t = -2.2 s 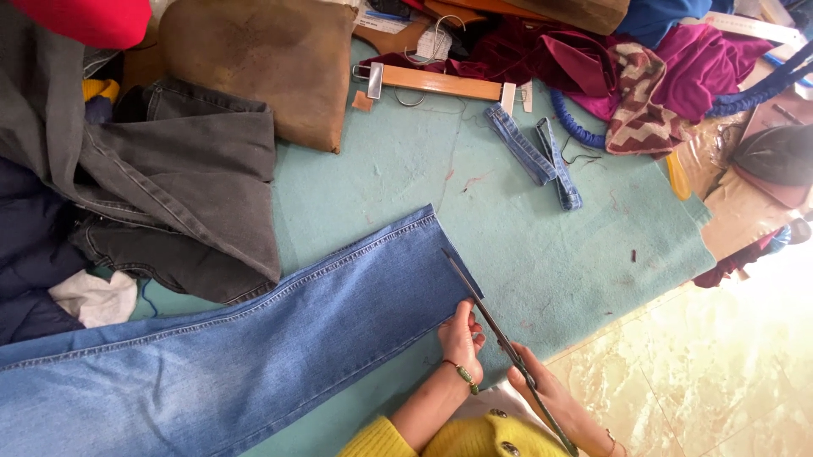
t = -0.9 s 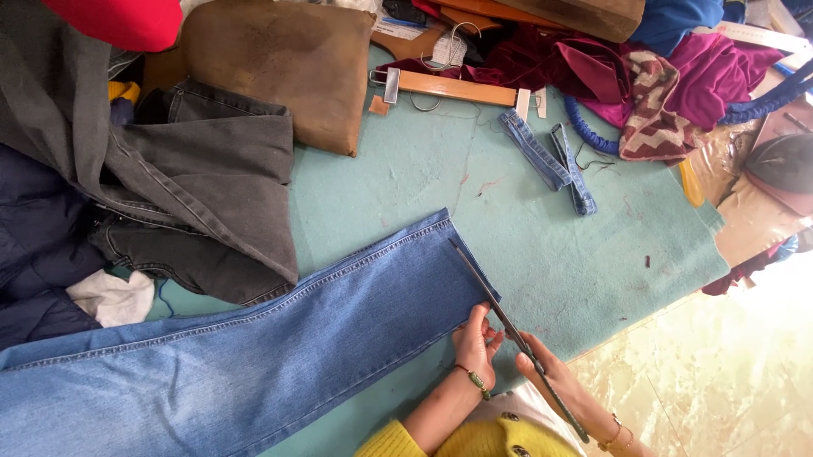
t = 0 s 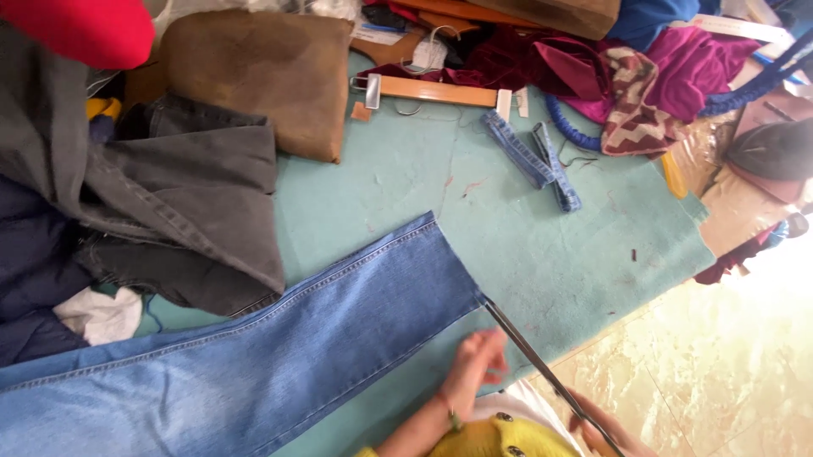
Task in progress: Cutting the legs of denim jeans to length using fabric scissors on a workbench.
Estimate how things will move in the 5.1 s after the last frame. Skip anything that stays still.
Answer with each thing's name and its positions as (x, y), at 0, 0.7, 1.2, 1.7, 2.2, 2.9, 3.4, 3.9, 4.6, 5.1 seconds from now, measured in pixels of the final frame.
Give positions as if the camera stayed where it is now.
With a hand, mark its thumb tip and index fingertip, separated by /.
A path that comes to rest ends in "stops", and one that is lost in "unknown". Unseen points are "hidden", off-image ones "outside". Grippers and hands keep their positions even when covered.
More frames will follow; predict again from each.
large fabric scissors: (559, 387) (549, 401) (514, 360) (514, 355) (516, 354) (509, 346) (495, 326) (490, 324) (485, 321) (479, 317)
blue denim jeans: (222, 378) (238, 374) (226, 379) (221, 383) (218, 386) (215, 382) (211, 378) (208, 379) (205, 378) (200, 384)
left hand: (501, 335)/(503, 338) (454, 293)/(452, 297) (472, 309)/(470, 311) (471, 309)/(470, 310) (471, 310)/(469, 309) (470, 310)/(469, 310) (469, 313)/(467, 312) (468, 313)/(467, 313) (468, 318)/(466, 318) (466, 318)/(465, 320)
right hand: (583, 422)/(563, 392) (571, 433)/(546, 400) (514, 379)/(507, 350) (514, 371)/(509, 372) (518, 368)/(505, 362) (504, 358)/(510, 371) (493, 340)/(483, 335) (488, 337)/(497, 357) (481, 339)/(482, 336) (477, 328)/(465, 330)

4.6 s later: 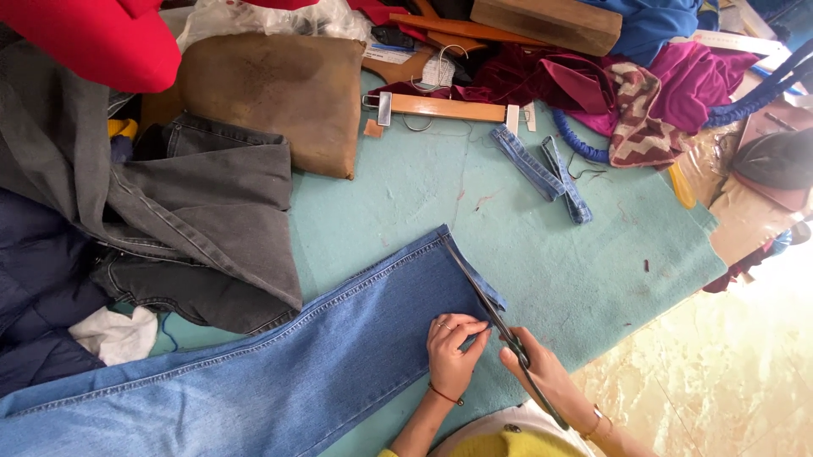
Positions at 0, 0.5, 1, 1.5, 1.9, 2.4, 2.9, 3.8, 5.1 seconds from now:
large fabric scissors: (503, 330) (498, 326) (491, 316) (491, 314) (480, 298) (479, 296) (473, 289) (472, 287) (593, 329)
right hand: (501, 349)/(501, 345) (498, 337)/(484, 340) (488, 327)/(488, 340) (487, 324)/(490, 337) (476, 307)/(479, 318) (475, 306)/(487, 323) (467, 299)/(474, 313) (468, 295)/(475, 314) (583, 336)/(585, 350)

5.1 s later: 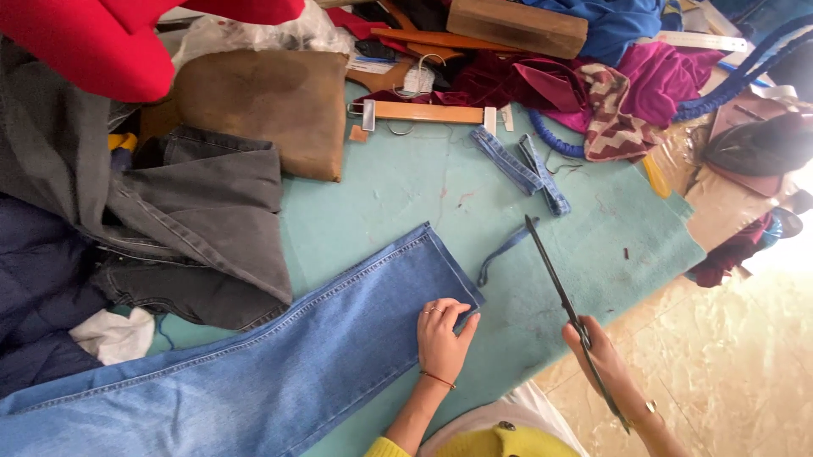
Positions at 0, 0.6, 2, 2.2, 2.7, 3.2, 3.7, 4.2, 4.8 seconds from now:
large fabric scissors: (574, 319) (566, 385) (521, 354) (519, 351) (507, 339) (508, 338) (505, 331) (495, 323) (480, 308)
blue denim jeans: (226, 391) (243, 387) (228, 387) stops
left hand: (475, 314)/(468, 310) (460, 302)/(464, 287) (463, 307)/(465, 313) stops
right hand: (565, 325)/(569, 340) (577, 401)/(557, 392) (525, 366)/(530, 354) (520, 368)/(511, 370) (509, 348)/(492, 353) (504, 348)/(510, 364) (509, 338)/(495, 352) (495, 328)/(497, 350) (482, 315)/(475, 332)

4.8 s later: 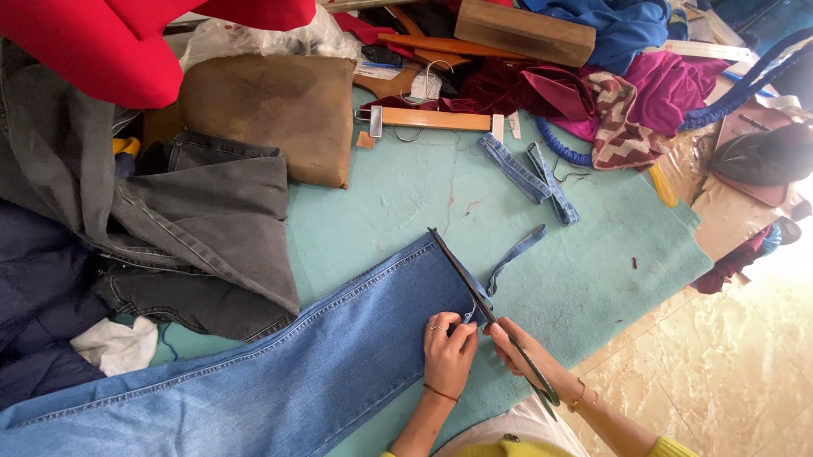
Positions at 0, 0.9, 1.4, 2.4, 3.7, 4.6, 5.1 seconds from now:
large fabric scissors: (490, 319) (490, 315) (488, 311) (481, 294) (574, 274) hidden hidden
blue denim jeans: (229, 399) (234, 395) (233, 395) (236, 398) (285, 375) hidden hidden
left hand: (471, 322)/(472, 328) (422, 246)/(415, 237) (425, 236)/(428, 239) (435, 236)/(436, 246) (432, 237)/(429, 233) unknown
right hand: (493, 325)/(484, 342) (486, 326)/(498, 343) (488, 325)/(484, 329) (479, 304)/(476, 312) (569, 289)/(565, 285) unknown

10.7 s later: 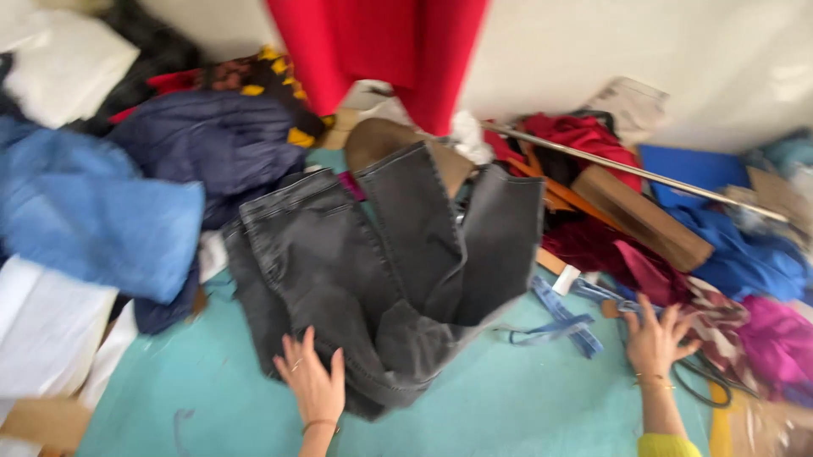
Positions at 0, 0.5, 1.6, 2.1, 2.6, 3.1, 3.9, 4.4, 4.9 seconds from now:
large fabric scissors: (680, 358) (650, 341) stops
dark grey jeans: (375, 292) (375, 292) hidden hidden (379, 292) (359, 351) (287, 318) (201, 246) (215, 248)
navy puffer jacket: (216, 146) (216, 146) (231, 136) (237, 129) (215, 127) stops
left hand: (338, 350)/(309, 329) (271, 351)/(256, 349) (266, 249)/(248, 255) (264, 181)/(259, 184) (253, 242)/(242, 235) (92, 359)/(89, 382) (199, 262)/(191, 261) (163, 305)/(147, 271) (349, 351)/(381, 342)
right hand: (627, 311)/(641, 294) (583, 351)/(613, 327) unknown

